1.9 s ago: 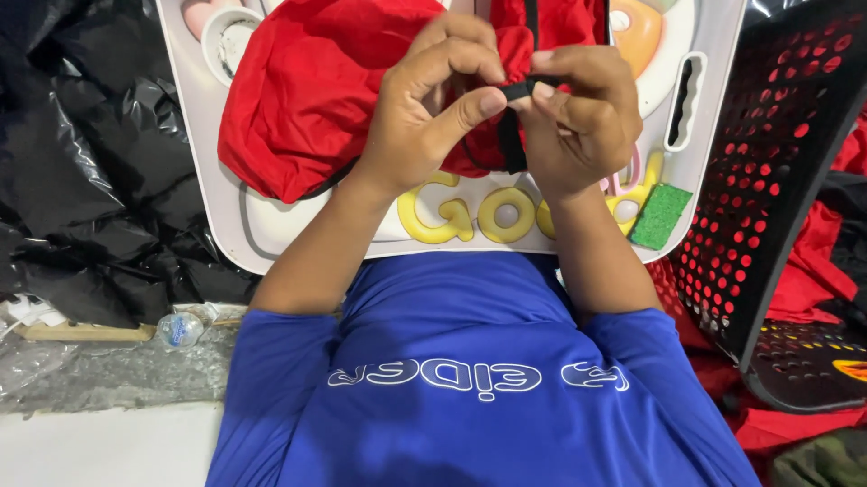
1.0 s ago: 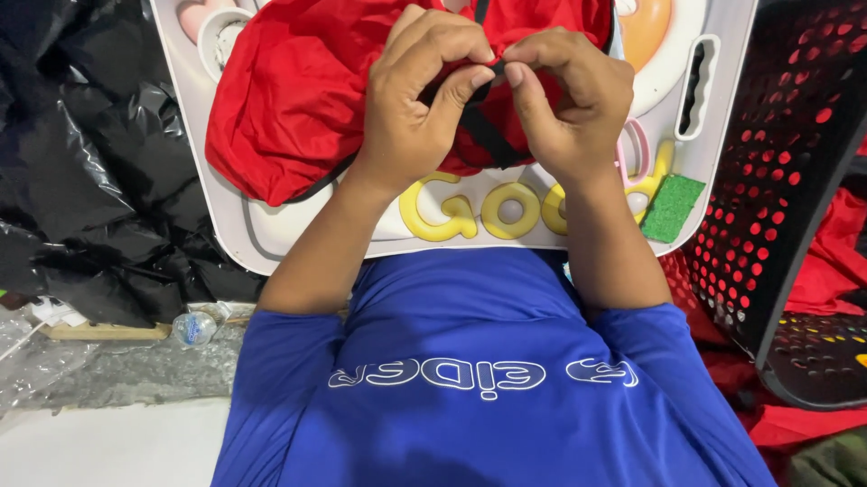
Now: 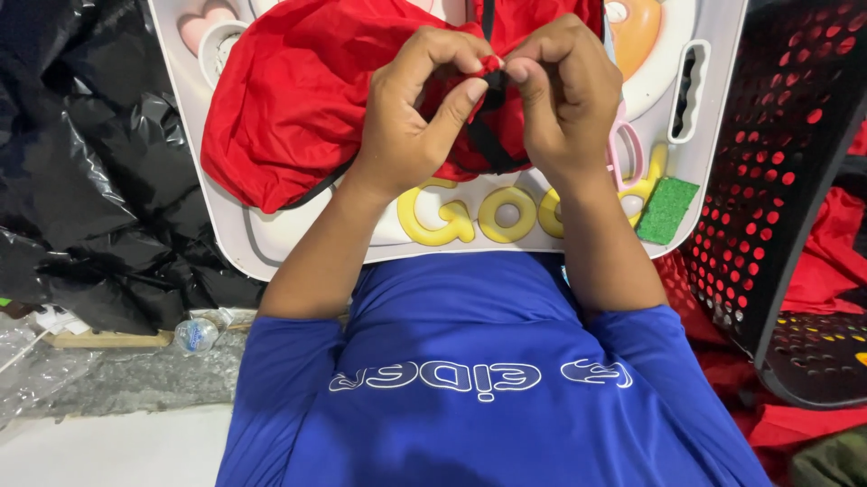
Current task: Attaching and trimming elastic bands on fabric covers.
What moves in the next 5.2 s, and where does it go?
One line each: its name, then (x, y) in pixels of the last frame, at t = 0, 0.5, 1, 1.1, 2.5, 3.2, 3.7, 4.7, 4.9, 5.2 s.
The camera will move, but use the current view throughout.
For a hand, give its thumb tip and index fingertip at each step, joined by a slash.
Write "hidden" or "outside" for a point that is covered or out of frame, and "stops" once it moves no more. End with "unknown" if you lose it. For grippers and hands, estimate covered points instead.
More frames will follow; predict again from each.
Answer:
red fabric cover with black elastic trim: (345, 97) (351, 93) (350, 99) (345, 99) (330, 116) (338, 111) (341, 112) stops
pink-handled scissors: (622, 133) (622, 133) (622, 133) (622, 133) (567, 200) (539, 175) (549, 170) (661, 114) (657, 116) (649, 117)
left hand: (481, 86)/(475, 71) (501, 90)/(490, 65) (495, 96)/(492, 74) (494, 93)/(489, 69) (483, 93)/(475, 76) (486, 100)/(492, 85) (491, 104)/(491, 89) (495, 101)/(490, 83) (495, 99)/(493, 84) (486, 99)/(470, 64)
right hand: (513, 59)/(516, 67) (517, 49)/(524, 64) (609, 46)/(608, 55) (624, 85)/(633, 74) (548, 288)/(567, 226) (525, 258)/(552, 219) (537, 250)/(569, 220) (645, 163)/(673, 139) (653, 154)/(665, 164) (623, 175)/(661, 156)

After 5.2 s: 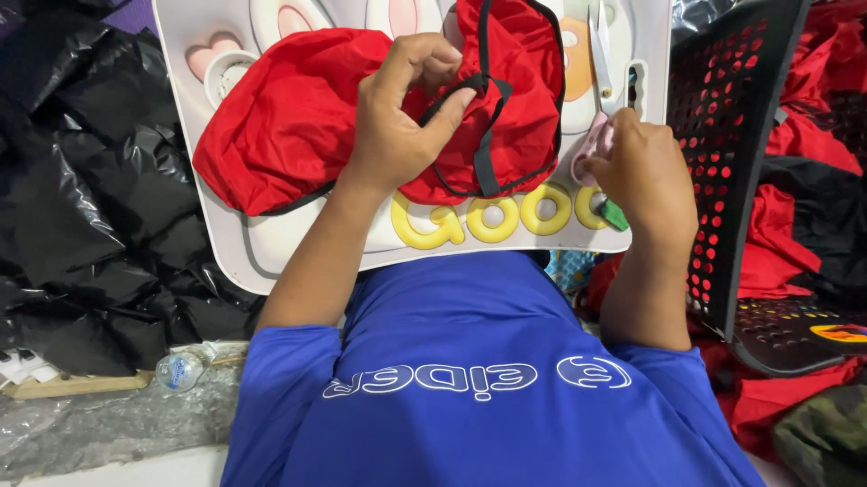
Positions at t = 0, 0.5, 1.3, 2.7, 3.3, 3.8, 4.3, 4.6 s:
red fabric cover with black elastic trim: (341, 116) (317, 115) (412, 100) (423, 104) (399, 91) (404, 91) (419, 94) (408, 57)
left hand: (467, 94)/(453, 60) (412, 86)/(412, 56) (390, 74)/(394, 64) (409, 77)/(411, 91) (366, 64)/(365, 84) (367, 68)/(377, 95) (398, 90)/(412, 71) (405, 72)/(418, 69)
right hand: (588, 166)/(618, 145) (464, 56)/(473, 39) (477, 69)/(471, 58) (480, 61)/(477, 74) (496, 62)/(501, 49) (489, 49)/(483, 56) (478, 53)/(474, 44) (442, 68)/(440, 57)

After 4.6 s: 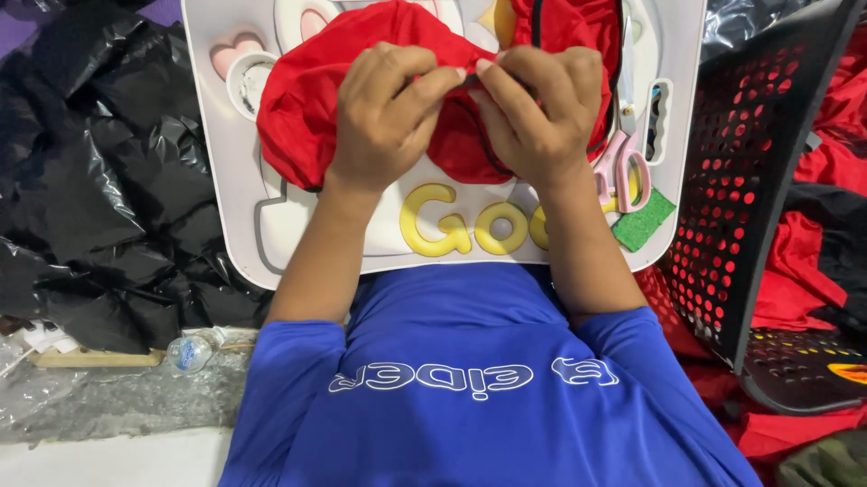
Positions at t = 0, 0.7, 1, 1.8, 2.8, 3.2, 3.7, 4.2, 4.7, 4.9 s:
red fabric cover with black elastic trim: (447, 61) (441, 70) (444, 72) (455, 79) (460, 99) (461, 100) (465, 80) (463, 78) (473, 87) (473, 88)
left hand: (443, 75)/(456, 74) (406, 75)/(399, 113) (389, 66)/(383, 108) (423, 108)/(424, 88) (383, 78)/(390, 64) (446, 95)/(455, 80) (422, 83)/(407, 105) (424, 77)/(418, 100) (362, 48)/(376, 57) (357, 42)/(373, 54)
right hand: (479, 74)/(479, 62) (541, 74)/(548, 84) (553, 63)/(562, 78) (540, 71)/(533, 52) (550, 62)/(556, 64) (478, 92)/(494, 82) (553, 70)/(558, 72) (557, 72)/(558, 53) (562, 41)/(554, 46) (560, 41)/(554, 44)

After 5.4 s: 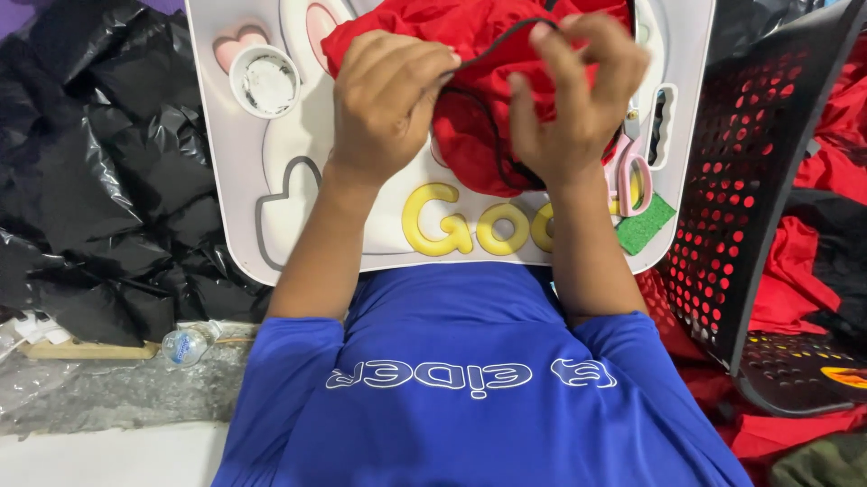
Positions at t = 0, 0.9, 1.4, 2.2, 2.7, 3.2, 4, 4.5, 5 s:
red fabric cover with black elastic trim: (481, 74) (483, 70) (481, 81) (470, 95) (475, 83) (477, 80) (486, 60) (458, 71) (459, 81)
left hand: (448, 69)/(454, 61) (428, 73)/(414, 97) (382, 48)/(368, 50) (328, 28)/(344, 50) (382, 44)/(391, 44) (469, 89)/(461, 102) (445, 88)/(396, 45) (419, 119)/(433, 117) (364, 137)/(359, 177)
right hand: (515, 65)/(537, 27) (564, 84)/(570, 90) (579, 56)/(595, 44) (633, 20)/(624, 43) (576, 35)/(585, 31) (502, 80)/(495, 74) (555, 66)/(587, 61) (494, 142)/(527, 93) (565, 161)/(574, 96)

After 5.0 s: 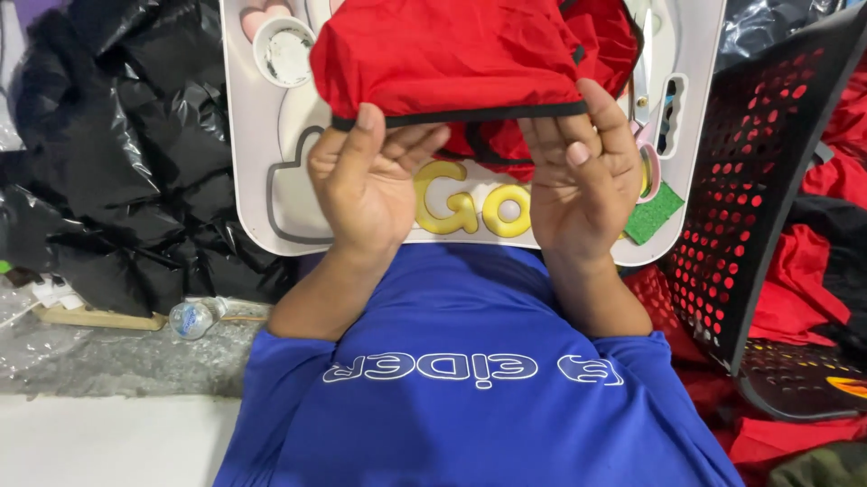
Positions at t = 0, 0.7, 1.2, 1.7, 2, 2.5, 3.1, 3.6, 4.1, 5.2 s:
red fabric cover with black elastic trim: (467, 68) (442, 89) (447, 107) (439, 111) (443, 111) (442, 108) (449, 116) (446, 119) (451, 120) (456, 121)
left hand: (368, 123)/(362, 165) (456, 145)/(447, 130) (393, 143)/(411, 188) (381, 152)/(396, 150) (417, 151)/(417, 152) (436, 152)/(436, 156) (420, 138)/(425, 139) (403, 138)/(400, 155) (420, 139)/(417, 138) (437, 154)/(425, 158)
right hand: (574, 154)/(586, 87) (483, 155)/(501, 142) (536, 139)/(542, 150) (555, 150)/(561, 164) (531, 150)/(541, 153) (481, 143)/(488, 152) (511, 147)/(524, 164) (521, 150)/(527, 146) (518, 155)/(532, 147) (516, 156)/(536, 179)

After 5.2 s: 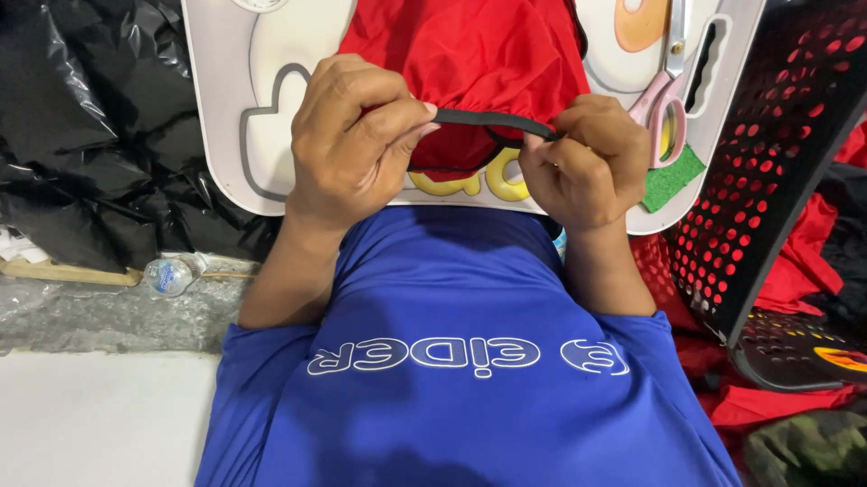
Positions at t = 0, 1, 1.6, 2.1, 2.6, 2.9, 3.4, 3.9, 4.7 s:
red fabric cover with black elastic trim: (467, 70) (460, 76) (459, 69) (503, 69) (485, 72) (480, 70) (479, 71) (473, 72) (462, 69)
left hand: (443, 111)/(429, 118) (351, 94)/(357, 129) (436, 95)/(434, 110) (436, 118)/(424, 98) (411, 98)/(367, 117) (404, 110)/(374, 89) (398, 105)/(375, 104) (394, 95)/(400, 81) (456, 110)/(442, 110)
right hand: (534, 116)/(556, 148) (630, 143)/(644, 149) (492, 157)/(552, 146) (591, 105)/(595, 120) (635, 94)/(629, 118) (629, 98)/(627, 119) (602, 103)/(605, 120) (577, 87)/(589, 79) (493, 117)/(480, 88)

